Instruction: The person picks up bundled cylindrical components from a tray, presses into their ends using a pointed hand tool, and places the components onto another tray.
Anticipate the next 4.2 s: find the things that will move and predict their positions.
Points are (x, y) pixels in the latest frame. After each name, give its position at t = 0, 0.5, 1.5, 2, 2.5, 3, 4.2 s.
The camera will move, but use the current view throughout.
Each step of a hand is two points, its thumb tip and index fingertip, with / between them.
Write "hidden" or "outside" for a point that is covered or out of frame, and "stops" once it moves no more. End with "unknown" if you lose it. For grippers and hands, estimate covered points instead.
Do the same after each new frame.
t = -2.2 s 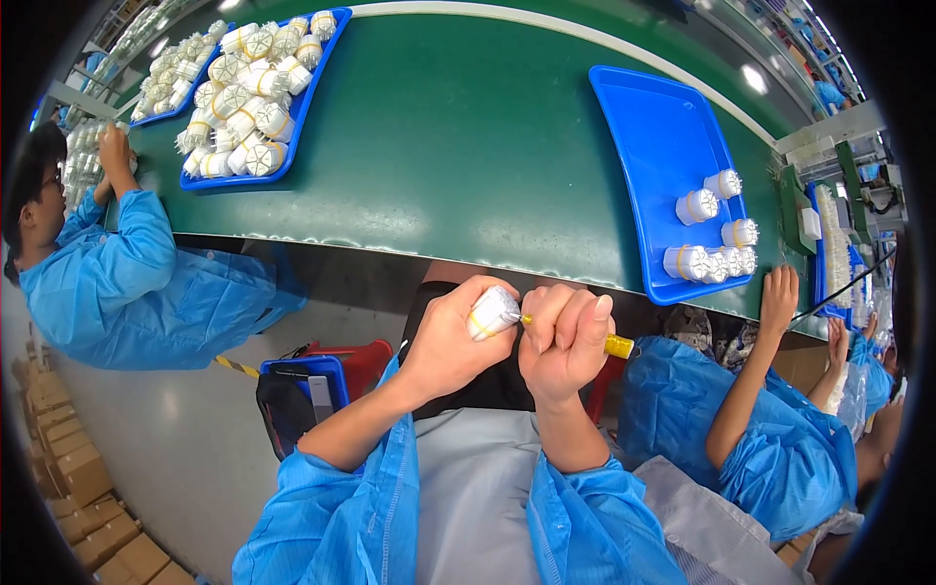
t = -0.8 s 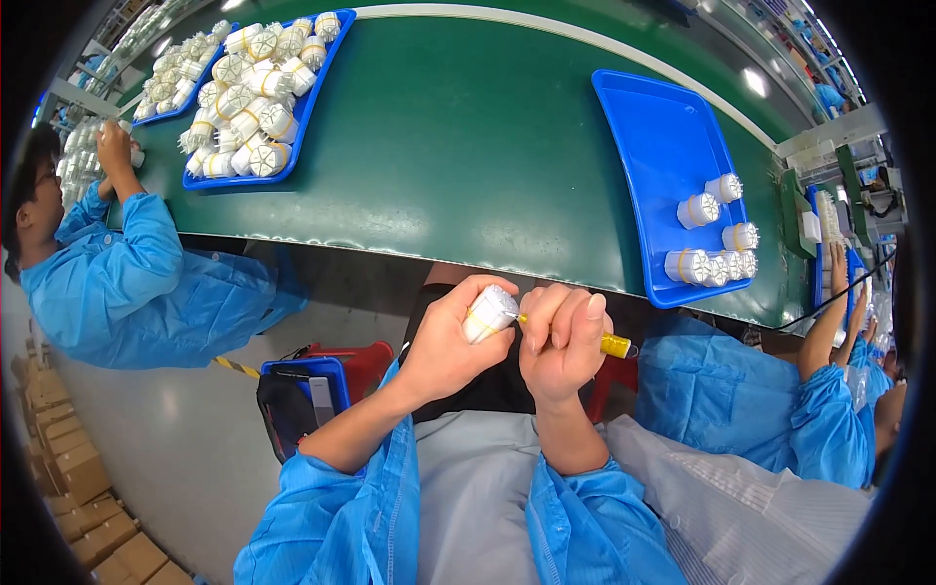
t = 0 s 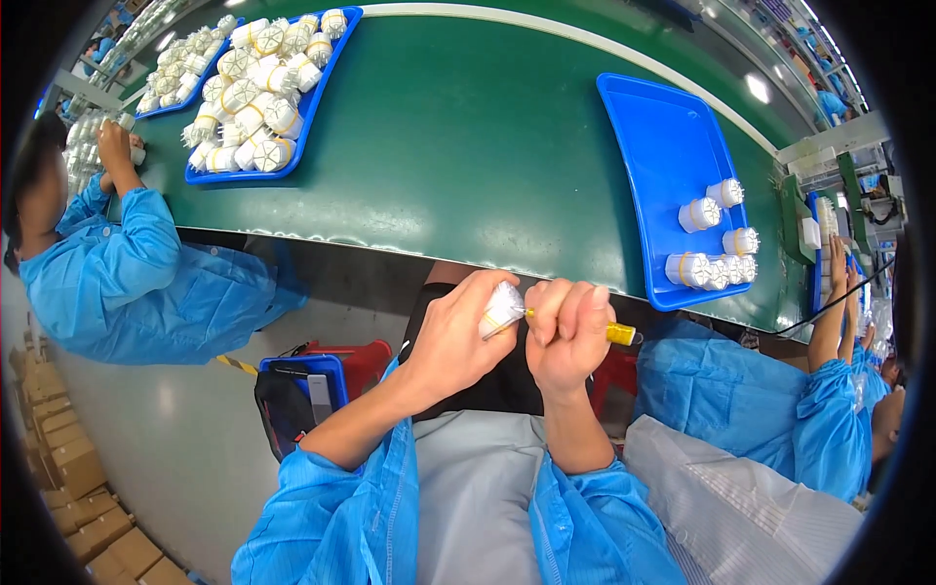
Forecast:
yellow-handled pointed tool: (585, 326) (578, 322) (585, 310) (588, 304) (590, 301) (584, 301) (690, 289)
rubber-banded white component bundle: (499, 310) (496, 311) (476, 321) (469, 312) (478, 306) (470, 299) (461, 70)
left hand: (509, 323)/(510, 279) (509, 320)/(507, 274) (446, 266)/(499, 293) (446, 277)/(486, 280) (451, 280)/(498, 259) (431, 266)/(492, 252) (497, 300)/(509, 293)

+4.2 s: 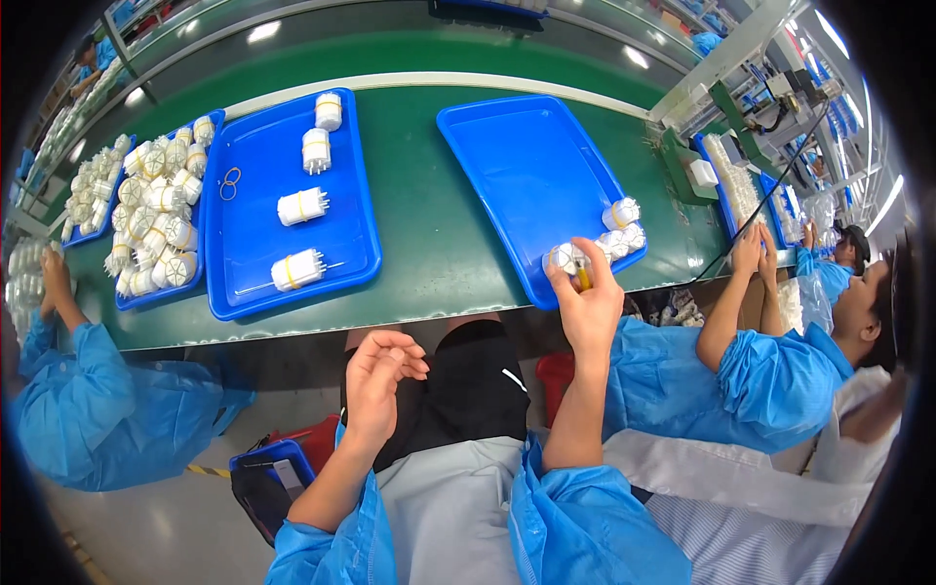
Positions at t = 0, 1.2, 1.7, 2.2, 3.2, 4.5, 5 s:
yellow-handled pointed tool: (582, 275) (511, 320) (510, 348) (493, 366) (494, 352) (486, 332) (478, 358)
rubber-banded white component bundle: (565, 262) (394, 363) (409, 370) (412, 377) (397, 367) stops
left hand: (397, 349)/(407, 339) (401, 356)/(417, 322) (445, 386)/(441, 353) (446, 390)/(436, 361) (427, 378)/(426, 351) (406, 366)/(416, 340) (421, 383)/(425, 360)
right hand: (557, 269)/(579, 244) (541, 289)/(513, 330) (555, 319)/(517, 365) (544, 328)/(505, 383) (537, 309)/(501, 364) (535, 293)/(491, 336) (510, 320)/(474, 365)

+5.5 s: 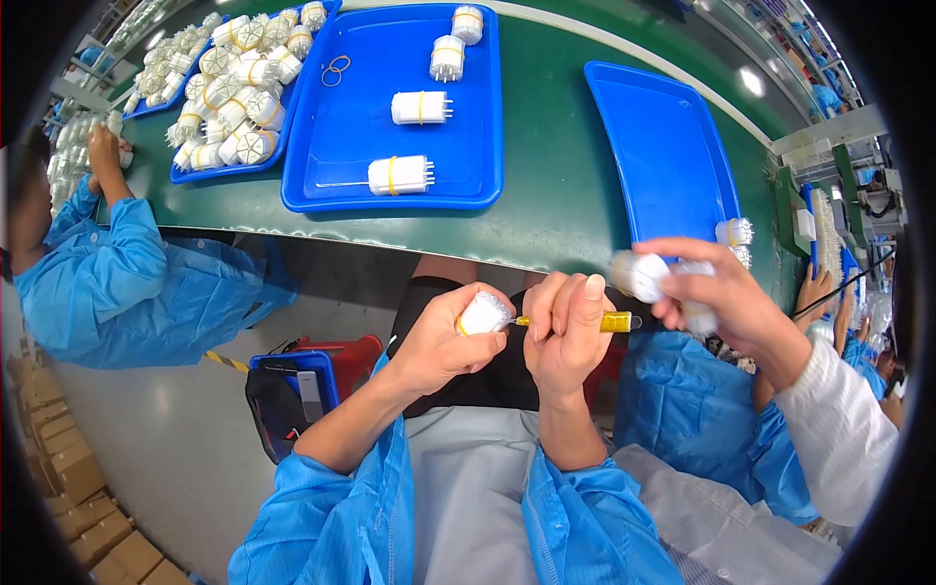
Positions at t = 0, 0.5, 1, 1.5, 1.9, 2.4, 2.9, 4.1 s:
yellow-handled pointed tool: (579, 322) (590, 336) (580, 336) (585, 333) (584, 344) (576, 335) (586, 339) (494, 337)
rubber-banded white component bundle: (483, 316) (480, 312) (486, 314) (483, 310) (483, 316) (482, 319) (473, 317) (444, 340)
left hand: (505, 337)/(509, 312) (488, 312)/(509, 284) (502, 331)/(513, 307) (495, 316)/(510, 281) (509, 338)/(515, 297) (506, 342)/(511, 308) (491, 339)/(509, 301) (459, 342)/(456, 319)
right hand: (608, 286)/(565, 326) (613, 310)/(571, 330) (607, 310)/(571, 337) (596, 318)/(578, 283) (613, 315)/(580, 320) (610, 313)/(569, 341) (627, 313)/(588, 345) (474, 341)/(492, 339)

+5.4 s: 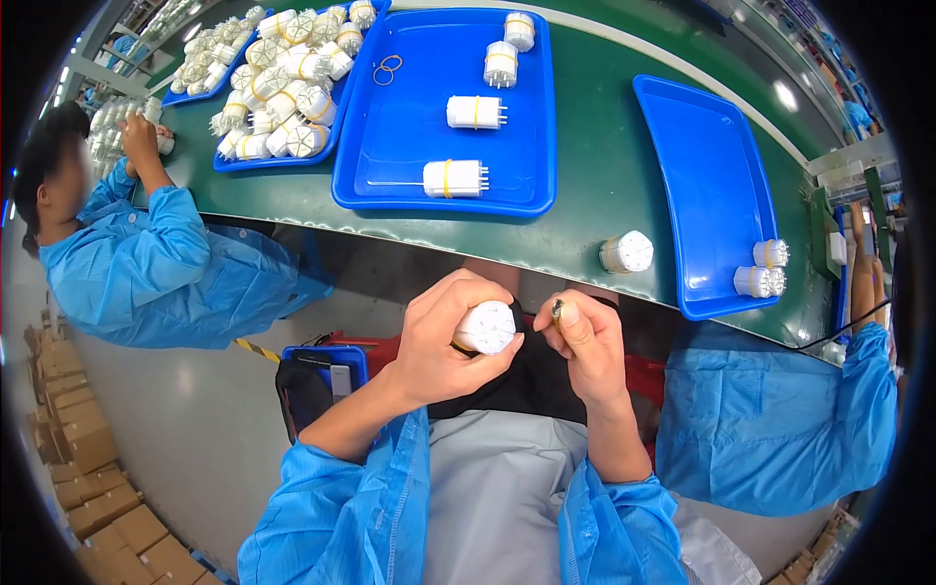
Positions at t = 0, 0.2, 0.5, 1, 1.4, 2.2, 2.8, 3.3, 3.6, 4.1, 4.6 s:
yellow-handled pointed tool: (559, 312) (554, 314) (554, 316) (563, 318) (570, 318) (592, 312) (531, 333) (522, 329) (513, 318) (514, 304) (520, 326)
rubber-banded white component bundle: (484, 328) (485, 328) (477, 303) (456, 274) (412, 182) (373, 127) stops
rubber-banded white component bundle: (626, 253) (626, 253) (626, 253) (626, 253) (626, 253) (529, 290) (500, 321) (494, 322) (487, 317) (485, 298) (482, 314)
left hand: (515, 336)/(506, 301) (512, 332)/(504, 296) (502, 328)/(501, 277) (481, 286)/(471, 243) (406, 201)/(400, 143) (540, 321)/(542, 260) (520, 319)/(513, 298) (510, 313)/(507, 300) (495, 305)/(497, 294) (503, 306)/(498, 284) (503, 325)/(500, 296)
right hand: (568, 305)/(540, 326) (562, 309)/(535, 329) (562, 310)/(535, 331) (572, 309)/(542, 329) (582, 309)/(552, 329) (565, 325)/(571, 298) (528, 331)/(534, 334) (521, 332)/(529, 333) (513, 320)/(526, 330) (522, 308)/(528, 315) (519, 327)/(525, 328)

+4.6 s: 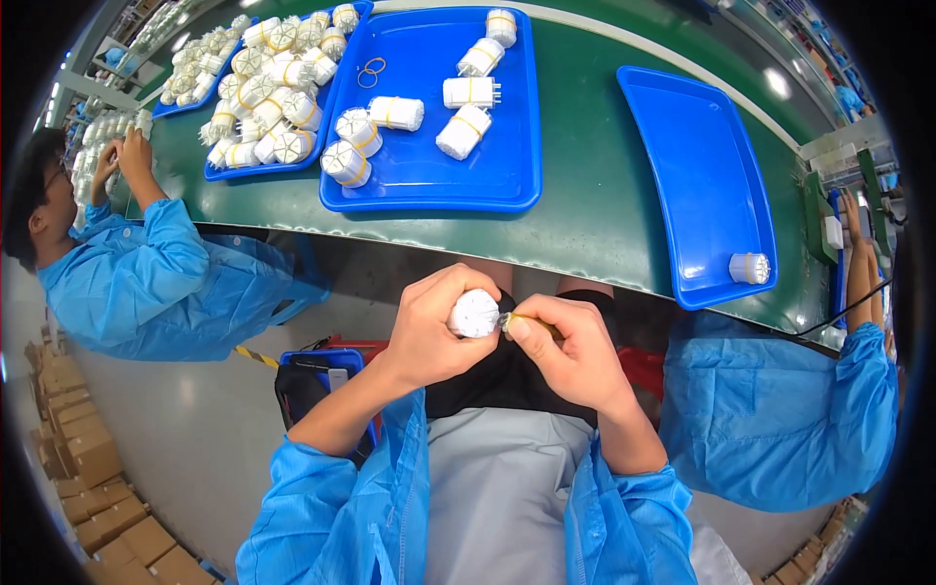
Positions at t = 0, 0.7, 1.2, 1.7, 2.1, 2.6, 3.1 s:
yellow-handled pointed tool: (510, 325) (495, 317) (506, 311) (505, 321) (508, 295) (562, 284) (595, 279)
rubber-banded white component bundle: (472, 314) (472, 317) (468, 308) (474, 324) (465, 296) (469, 300) (480, 306)
left hand: (494, 324)/(490, 296) (488, 313)/(476, 299) (498, 325)/(492, 295) (488, 328)/(484, 309) (494, 322)/(489, 284) (459, 301)/(501, 262) (453, 286)/(507, 257)
right hand: (509, 326)/(516, 327) (497, 318)/(511, 328) (510, 314)/(513, 319) (501, 326)/(515, 329) (512, 293)/(509, 306) (571, 260)/(539, 283) (581, 260)/(577, 298)

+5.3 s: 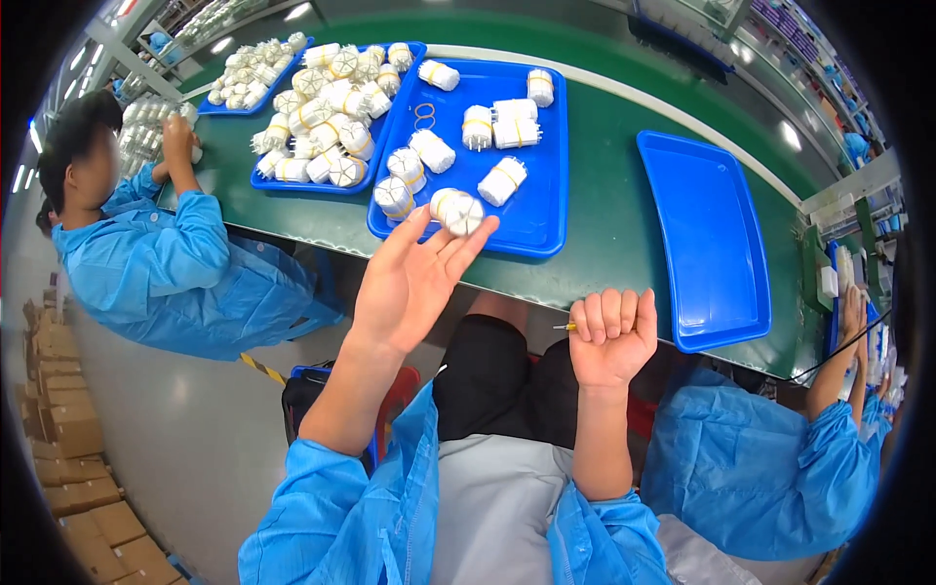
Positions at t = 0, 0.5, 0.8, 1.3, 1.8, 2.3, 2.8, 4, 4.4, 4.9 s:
yellow-handled pointed tool: (600, 326) (585, 322) (609, 315) (582, 281) (578, 290) (591, 273) hidden (599, 272) (580, 276) (622, 268)
rubber-banded white component bundle: (456, 212) (445, 189) stops
blue tray with black bag and power bank: (314, 402) (314, 402) (314, 402) (314, 402) (314, 402) (314, 402) (338, 425) (309, 384) (306, 385) (363, 286)
left hand: (419, 211)/(452, 193) (507, 367)/(516, 349) (514, 379)/(522, 373) (514, 407)/(525, 400) (488, 391)/(498, 371) (299, 361)/(282, 348) (311, 428)/(299, 409) (286, 389)/(283, 371) (279, 383)/(269, 369) (464, 381)/(483, 369)
right hand: (651, 287)/(630, 330) (625, 278)/(613, 319) (637, 266)/(628, 305) (642, 246)/(631, 281) (643, 250)/(633, 289) (643, 232)/(640, 269) unknown

